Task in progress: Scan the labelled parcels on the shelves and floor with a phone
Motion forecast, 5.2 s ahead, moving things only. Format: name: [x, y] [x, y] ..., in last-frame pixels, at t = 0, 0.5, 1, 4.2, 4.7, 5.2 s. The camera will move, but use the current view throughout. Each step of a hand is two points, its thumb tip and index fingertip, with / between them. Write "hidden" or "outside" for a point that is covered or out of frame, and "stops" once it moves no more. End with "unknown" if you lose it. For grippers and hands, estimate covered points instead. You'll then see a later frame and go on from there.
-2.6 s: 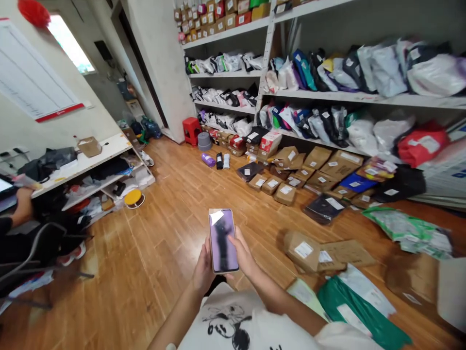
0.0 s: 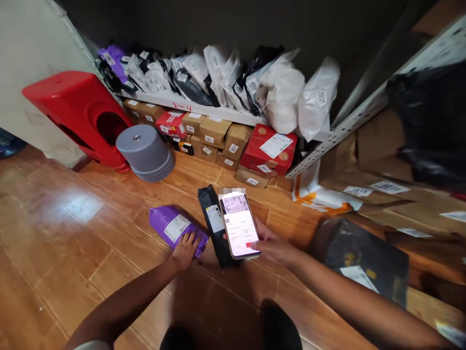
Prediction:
smartphone: [240, 225] [234, 226] [245, 219] [187, 246] [187, 246] [208, 252]
left hand: [199, 259]/[201, 236] [199, 258]/[201, 240] [220, 264]/[222, 248] unknown
right hand: [251, 246]/[235, 211] [240, 242]/[232, 219] [250, 227]/[244, 212] [188, 245]/[185, 233] [189, 262]/[186, 235] [212, 271]/[207, 242]

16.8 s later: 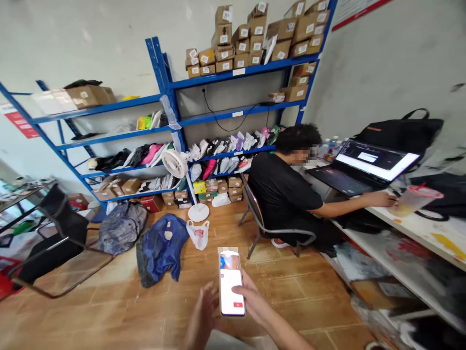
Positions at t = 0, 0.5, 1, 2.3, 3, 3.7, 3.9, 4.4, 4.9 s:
smartphone: [232, 283] [198, 194] [191, 179] [195, 175] [193, 173] [207, 158] [210, 154] [213, 152] [214, 151]
right hand: [231, 290]/[228, 267] [198, 193]/[200, 191] [193, 179]/[193, 176] [196, 177]/[196, 172] [192, 172]/[194, 171] [207, 157]/[207, 154] [211, 153]/[210, 151] [213, 152]/[212, 151] [217, 146]/[213, 151]

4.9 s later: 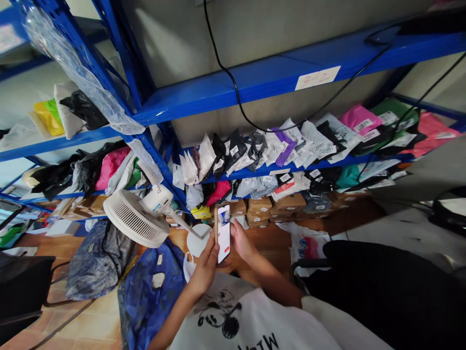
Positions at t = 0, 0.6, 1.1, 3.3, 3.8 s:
smartphone: [223, 232] [230, 231] [227, 217] [247, 171] [232, 169]
left hand: [219, 244]/[217, 227] [225, 245]/[223, 228] [221, 224]/[221, 214] [204, 159]/[204, 160] [210, 158]/[212, 157]
right hand: [233, 218]/[218, 227] [238, 219]/[223, 225] [235, 204]/[222, 209] [250, 163]/[242, 168] [236, 163]/[228, 166]

